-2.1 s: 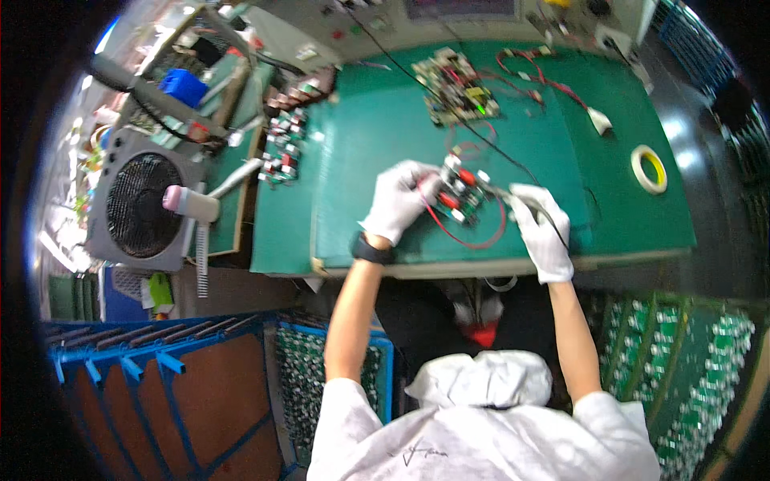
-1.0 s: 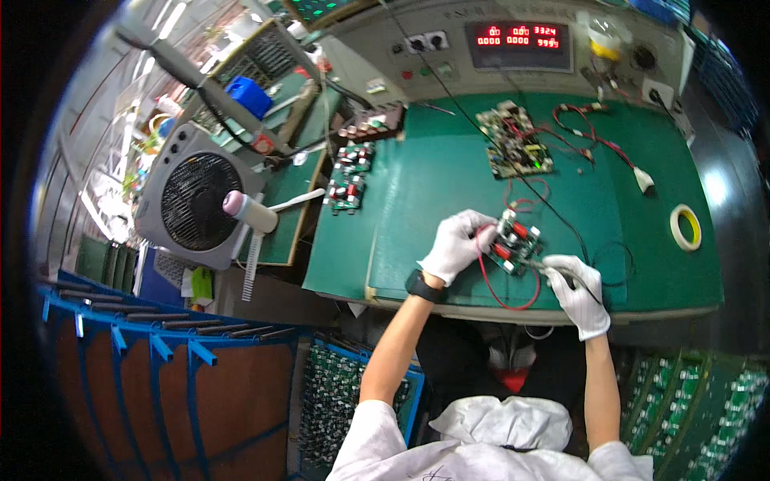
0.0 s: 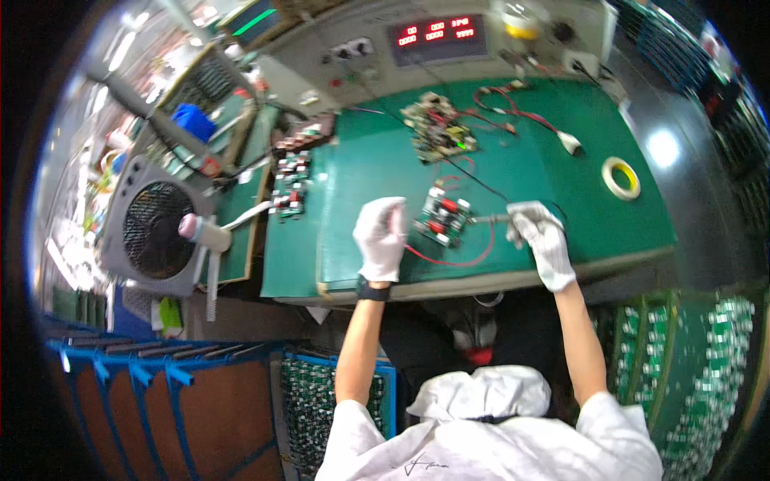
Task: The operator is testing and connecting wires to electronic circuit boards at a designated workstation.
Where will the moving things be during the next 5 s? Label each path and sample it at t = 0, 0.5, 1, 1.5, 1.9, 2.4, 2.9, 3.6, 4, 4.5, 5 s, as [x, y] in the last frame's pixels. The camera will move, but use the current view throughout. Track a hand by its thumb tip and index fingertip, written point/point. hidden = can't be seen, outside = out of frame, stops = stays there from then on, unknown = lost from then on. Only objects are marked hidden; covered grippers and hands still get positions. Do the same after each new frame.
small green circuit board with red capacitors: [443, 216] [443, 216] [443, 216] [453, 218] [453, 219] [454, 221] [451, 223] [456, 211] [346, 224] [289, 234] [288, 234]
grey test probe with black cable: [499, 218] [534, 159] hidden hidden hidden hidden hidden [534, 175] stops
red test lead with clip: [451, 263] [567, 243] [578, 232] stops
red wire cable with white connector: [452, 176] [452, 176] [452, 176] [441, 192] [440, 195] [440, 184] [454, 172] [488, 195] stops
left hand: [401, 208]/[402, 202] [524, 237]/[529, 226] [430, 223]/[429, 211] [438, 203]/[432, 206] [442, 203]/[439, 199] [444, 205]/[444, 205] [441, 208]/[441, 205] [454, 221]/[434, 211] [349, 227]/[335, 226] [290, 229]/[278, 238] [279, 233]/[265, 235]
right hand: [517, 218]/[510, 213] [533, 150]/[528, 158] [494, 177]/[500, 168] [445, 196]/[443, 190] [449, 195]/[441, 192] [452, 197]/[443, 191] [470, 182]/[464, 175] [517, 228]/[505, 193] [557, 253]/[553, 224] [543, 266]/[539, 243] [542, 273]/[539, 252]

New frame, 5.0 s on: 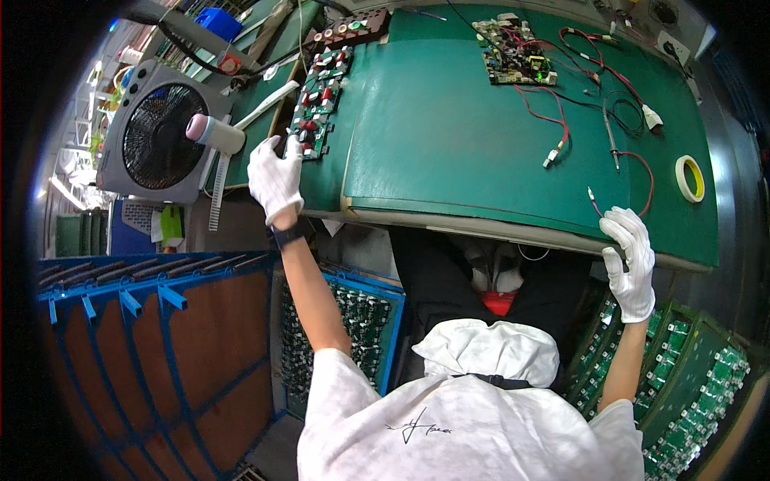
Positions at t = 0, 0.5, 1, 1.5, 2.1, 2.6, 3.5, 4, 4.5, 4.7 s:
small green circuit board with red capacitors: hidden hidden hidden [681, 434] [698, 433] [686, 316] [474, 139] [485, 139] [480, 135] [482, 131]
red wire cable with white connector: [563, 136] [563, 136] [563, 136] [563, 136] [563, 136] [563, 136] [563, 136] [563, 136] [549, 135] [544, 126]
left hand: [298, 135]/[281, 137] [415, 93]/[405, 89] [399, 92]/[390, 84] [398, 90]/[390, 83] [505, 177]/[518, 169] [655, 291]/[676, 299] [466, 111]/[456, 108] [496, 126]/[458, 119] [496, 121]/[474, 117] [506, 128]/[475, 118]
right hand: [603, 247]/[604, 223] [631, 288]/[637, 275] [693, 395]/[702, 402] [675, 436]/[691, 430] [707, 439]/[717, 433] [667, 346]/[680, 337] [565, 267]/[563, 252] [576, 192]/[573, 177] [552, 144]/[549, 133] [551, 134]/[544, 118]

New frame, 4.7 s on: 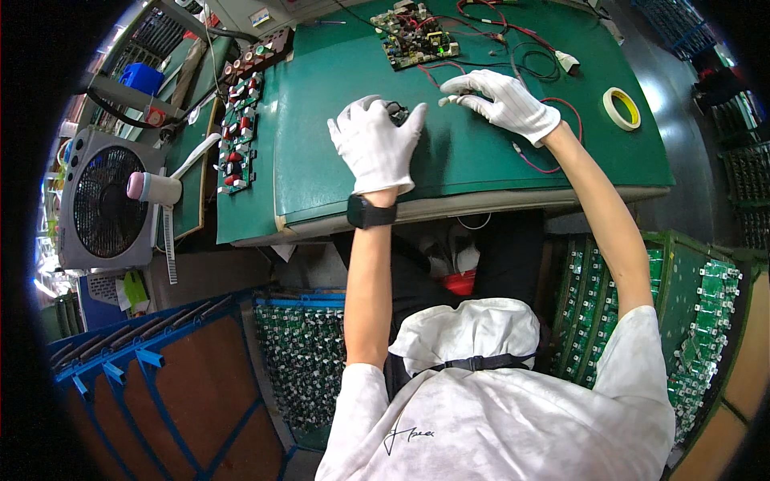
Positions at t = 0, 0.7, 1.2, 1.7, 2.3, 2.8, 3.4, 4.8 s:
small green circuit board with red capacitors: [392, 119] [388, 125] [399, 137] [395, 140] [395, 140] [394, 141] [392, 140] [401, 128]
red wire cable with white connector: [451, 96] [440, 96] [432, 100] [421, 109] [423, 112] [424, 116] [423, 115] [443, 93]
left hand: [414, 110]/[382, 109] [398, 115]/[382, 114] [392, 137]/[396, 128] [392, 141]/[397, 132] [392, 141]/[398, 132] [392, 144]/[396, 133] [404, 152]/[392, 123] [425, 128]/[405, 114]
right hand: [460, 102]/[449, 89] [449, 100]/[441, 89] [441, 99]/[429, 91] [432, 109]/[419, 102] [432, 113]/[422, 106] [433, 116]/[424, 110] [429, 116]/[422, 108] [492, 73]/[483, 52]

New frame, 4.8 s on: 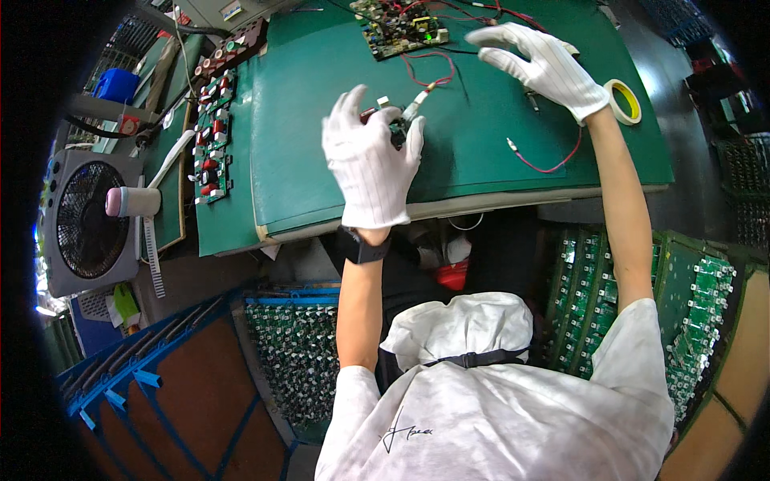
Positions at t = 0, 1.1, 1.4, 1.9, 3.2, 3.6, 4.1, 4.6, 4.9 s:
grey test probe with black cable: [531, 97] [579, 97] [498, 142] [469, 119] [440, 105] [443, 116] [438, 112] stops
red test lead with clip: [565, 160] [503, 188] [421, 210] [417, 191] [402, 179] [412, 187] [408, 182] stops
left hand: [416, 124]/[394, 110] [421, 179]/[438, 168] [331, 147]/[323, 135] [354, 140]/[351, 134] [360, 144]/[355, 136] [365, 151]/[361, 143] stops
right hand: [491, 64]/[480, 40] [582, 85]/[554, 71] [513, 141]/[497, 132] [471, 114]/[468, 113] [434, 99]/[428, 97] [439, 109]/[431, 106] stops

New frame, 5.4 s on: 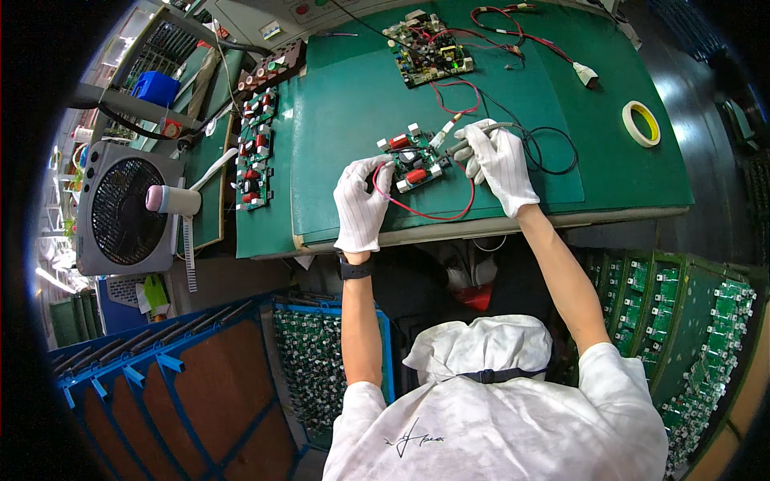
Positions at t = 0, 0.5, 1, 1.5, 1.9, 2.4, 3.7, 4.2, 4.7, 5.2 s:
small green circuit board with red capacitors: [410, 161] [410, 161] [410, 161] [410, 161] [410, 161] [410, 161] [406, 150] [438, 142] stops
grey test probe with black cable: [469, 141] [468, 137] [465, 145] [465, 144] [475, 140] [544, 131] [527, 139] [529, 139] [530, 138] [524, 146]
red test lead with clip: [431, 218] [436, 216] [445, 217] [440, 215] [438, 216] [523, 229] [505, 233] [505, 233] [510, 232] [443, 201]
left hand: [388, 168]/[384, 161] [387, 168]/[385, 164] [392, 170]/[388, 162] [392, 169]/[387, 161] [387, 170]/[384, 163] [459, 217]/[479, 197] [397, 152]/[387, 126] [448, 135]/[411, 147] [455, 229]/[462, 202] [382, 168]/[379, 159]
right hand: [471, 126]/[459, 138] [465, 130]/[457, 140] [470, 133]/[462, 142] [468, 132]/[461, 140] [487, 123]/[472, 133] [561, 115]/[543, 119] [551, 121]/[531, 128] [555, 120]/[532, 127] [557, 120]/[532, 126] [551, 140]/[532, 132]

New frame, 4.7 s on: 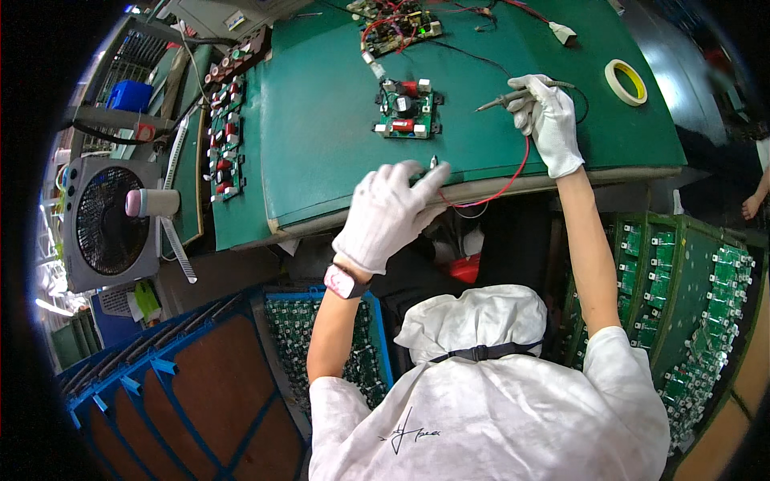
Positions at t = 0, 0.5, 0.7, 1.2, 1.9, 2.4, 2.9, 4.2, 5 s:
grey test probe with black cable: [508, 97] [500, 105] [473, 98] [467, 96] [463, 96] [460, 87] [464, 99] [461, 108] [468, 104]
red test lead with clip: [493, 197] [418, 168] [415, 146] [415, 153] [420, 158] [422, 152] [438, 163] [420, 176] [431, 174]
left hand: [434, 197]/[438, 168] [351, 139]/[346, 130] [356, 105]/[351, 96] [364, 101]/[361, 91] [380, 102]/[377, 93] [381, 104]/[377, 99] [390, 114]/[385, 106] stops
right hand: [535, 78]/[509, 86] [529, 96]/[508, 89] [493, 95]/[484, 87] [481, 95]/[476, 88] [473, 93]/[469, 87] [462, 89]/[458, 83] [468, 100]/[466, 91] [458, 116]/[453, 104] [461, 103]/[459, 104]

